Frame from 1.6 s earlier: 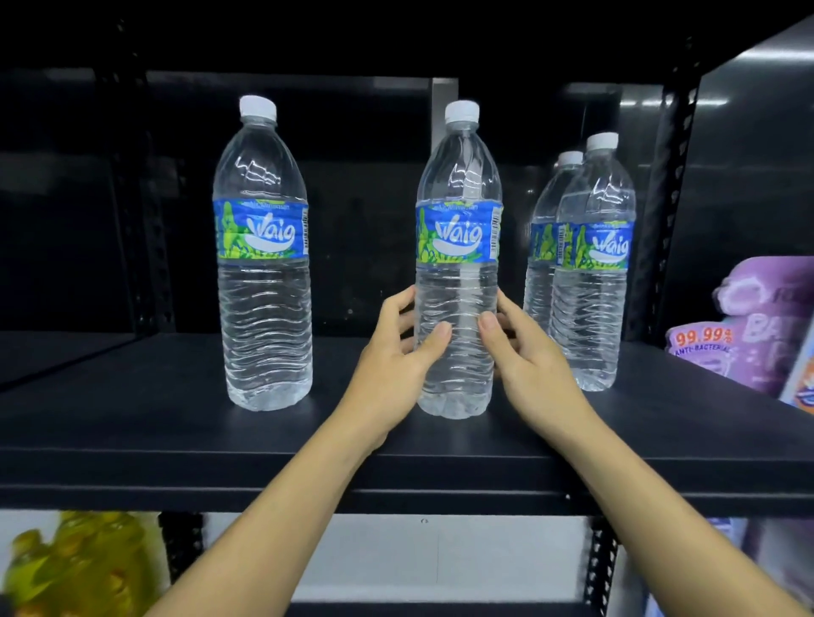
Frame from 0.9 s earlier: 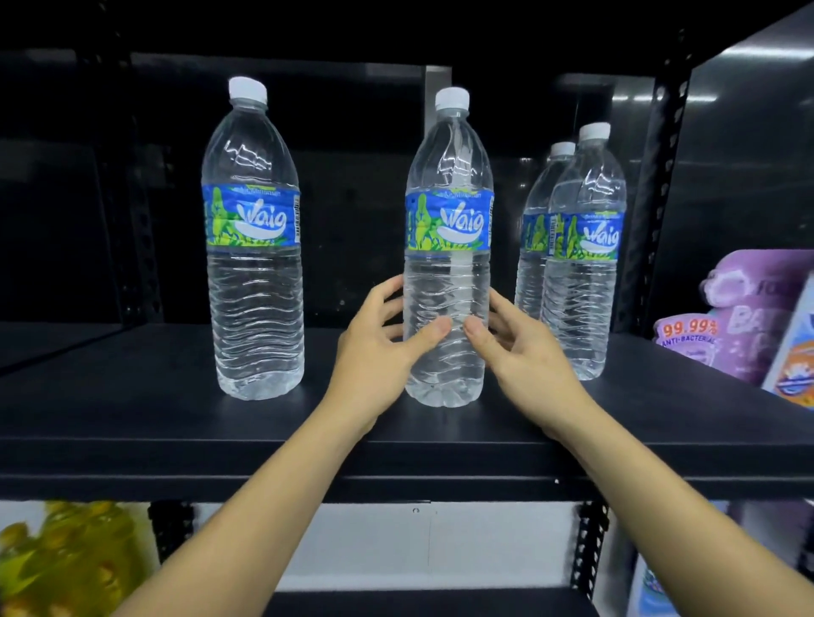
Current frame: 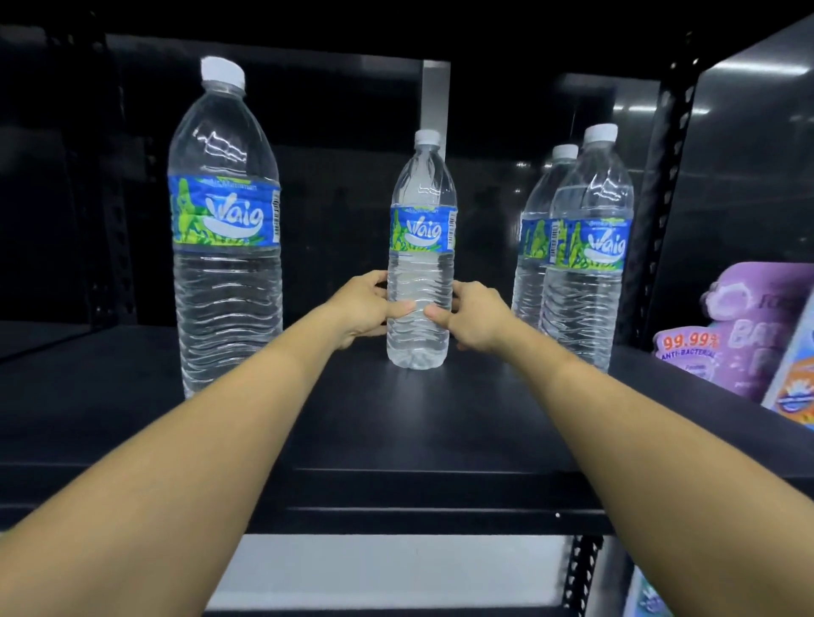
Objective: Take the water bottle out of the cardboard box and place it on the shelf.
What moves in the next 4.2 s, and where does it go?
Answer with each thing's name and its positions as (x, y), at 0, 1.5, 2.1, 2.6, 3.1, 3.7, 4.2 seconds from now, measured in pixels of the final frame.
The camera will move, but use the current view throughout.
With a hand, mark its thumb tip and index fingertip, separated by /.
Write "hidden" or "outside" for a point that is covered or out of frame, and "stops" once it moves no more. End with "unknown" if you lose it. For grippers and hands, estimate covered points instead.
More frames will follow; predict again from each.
clear water bottle with blue label: (226, 248) (226, 248) (225, 251) (248, 253) (322, 255) (429, 261) (429, 259)
left hand: (415, 310)/(403, 285) (323, 316)/(306, 248) (202, 310)/(171, 266) (221, 314)/(199, 258) (301, 336)/(269, 250) (418, 329)/(389, 254) (421, 317)/(394, 255)
right hand: (425, 308)/(427, 297) (361, 311)/(363, 292) (251, 304)/(265, 289) (236, 327)/(282, 286) (331, 340)/(367, 246) (428, 330)/(454, 256) (429, 319)/(443, 258)

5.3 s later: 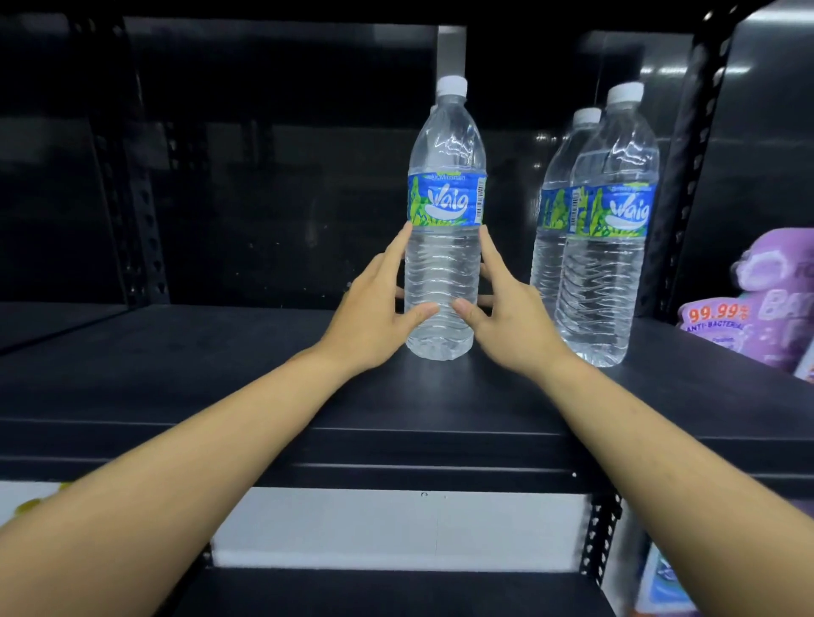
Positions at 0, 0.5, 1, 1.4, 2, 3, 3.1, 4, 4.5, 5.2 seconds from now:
left hand: (438, 307)/(411, 217) (440, 305)/(411, 220) (435, 303)/(411, 224) (431, 314)/(416, 237) outside/(767, 549) outside outside outside outside outside
right hand: (452, 303)/(483, 219) (449, 297)/(486, 220) (446, 295)/(488, 221) (476, 314)/(505, 251) outside outside outside outside outside outside

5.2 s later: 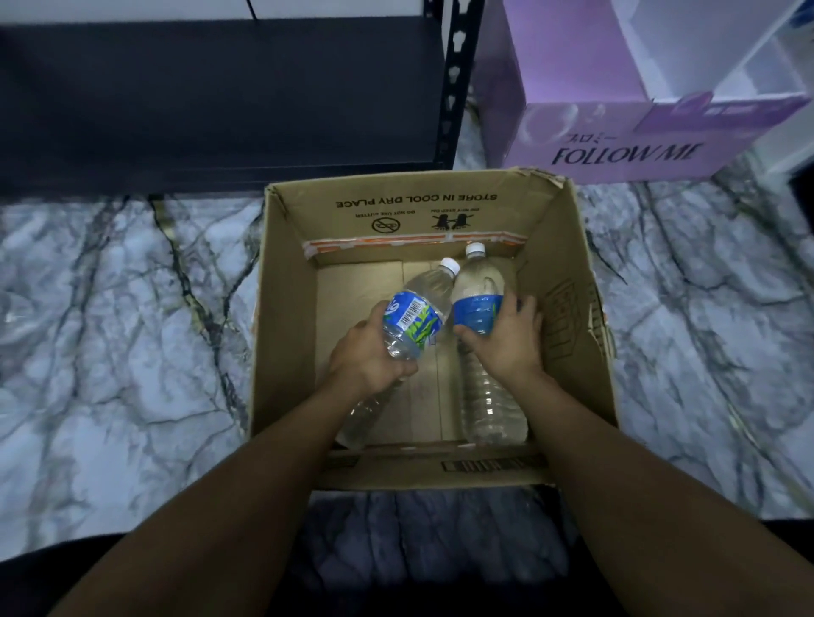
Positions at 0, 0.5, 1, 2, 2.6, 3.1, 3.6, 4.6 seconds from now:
clear water bottle with blue label: (401, 347) (378, 313) (373, 303) hidden hidden hidden hidden hidden
clear water bottle with blue label: (485, 343) (473, 342) (483, 302) hidden hidden hidden hidden hidden
left hand: (417, 368)/(390, 302) (406, 338)/(366, 264) (405, 324)/(347, 259) unknown
right hand: (457, 329)/(508, 291) (444, 341)/(486, 304) (452, 304)/(511, 255) unknown

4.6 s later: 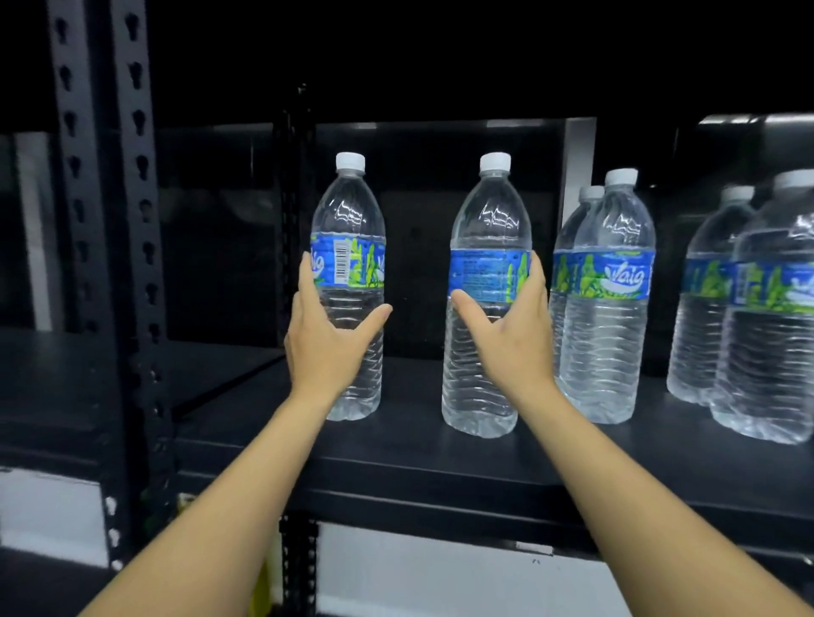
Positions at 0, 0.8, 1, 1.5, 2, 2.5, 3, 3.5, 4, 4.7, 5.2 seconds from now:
clear water bottle with blue label: (487, 302) (491, 301) (487, 300) (489, 300) (492, 300) (500, 300) (494, 302) (471, 294) (460, 291) stops
left hand: (388, 305)/(303, 253) (470, 331)/(463, 316) (458, 329)/(458, 316) (449, 327)/(457, 330) (469, 338)/(433, 294) (474, 349)/(459, 307) (489, 361)/(457, 301) (466, 341)/(448, 299) (457, 335)/(442, 299) (446, 344)/(441, 315) (461, 337)/(461, 293)
right hand: (456, 292)/(532, 251) (494, 364)/(525, 340) (493, 359)/(517, 331) (481, 368)/(515, 325) (503, 354)/(527, 301) (511, 353)/(527, 307) (500, 355)/(508, 310) (474, 346)/(491, 304) (461, 337)/(476, 306) (471, 346)/(473, 311) (481, 385)/(478, 374)

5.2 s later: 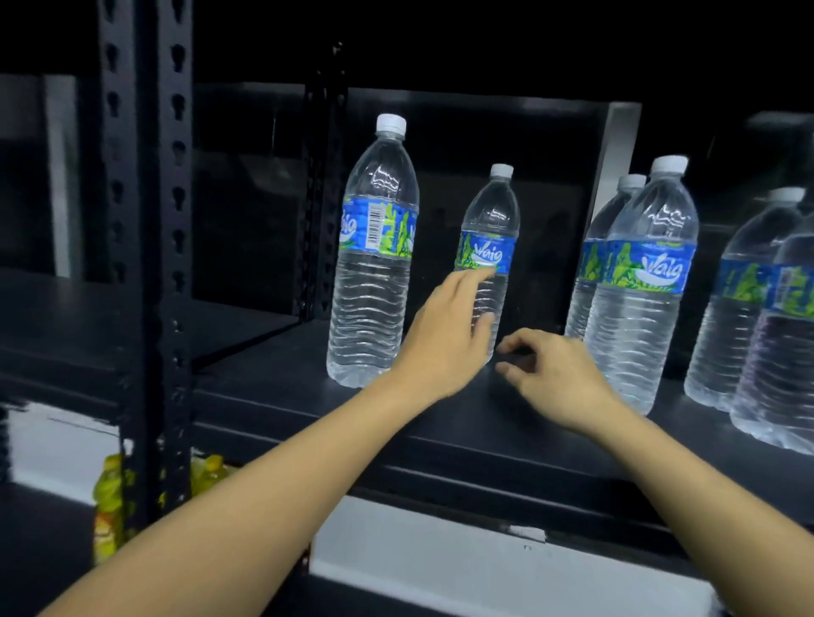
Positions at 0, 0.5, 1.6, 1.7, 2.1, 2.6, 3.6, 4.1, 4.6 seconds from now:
clear water bottle with blue label: (375, 258) (375, 258) (379, 258) (384, 257) (387, 258) (392, 261) (512, 278) (511, 277) (492, 272)
left hand: (487, 315)/(491, 270) (371, 308)/(342, 260) (344, 286)/(353, 280) (348, 288)/(352, 275) (363, 299)/(362, 280) (374, 304)/(356, 262) (504, 371)/(473, 284) (508, 355)/(474, 279) (483, 342)/(463, 278)
right hand: (500, 366)/(497, 355) (388, 320)/(405, 302) (389, 310)/(407, 281) (396, 308)/(399, 281) (397, 304)/(412, 277) (396, 304)/(407, 283) (500, 363)/(520, 287) (507, 354)/(530, 272) (483, 339)/(509, 272)

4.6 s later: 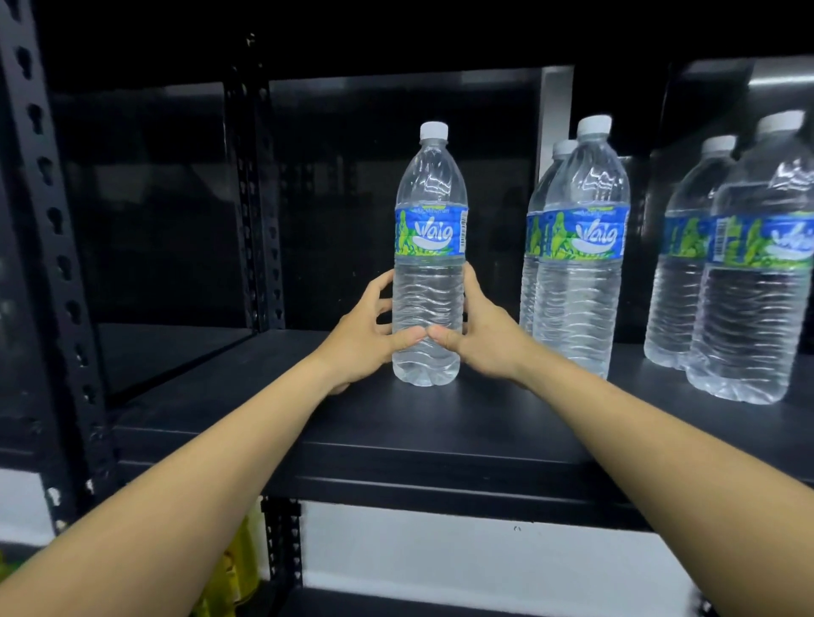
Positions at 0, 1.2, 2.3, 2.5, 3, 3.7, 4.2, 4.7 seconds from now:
left hand: (427, 334)/(402, 270) (423, 340)/(402, 277) (410, 366)/(389, 338) (447, 394)/(410, 352) outside outside outside outside
right hand: (428, 330)/(447, 257) (420, 347)/(434, 286) (459, 386)/(481, 331) (507, 404)/(532, 342) outside outside outside outside

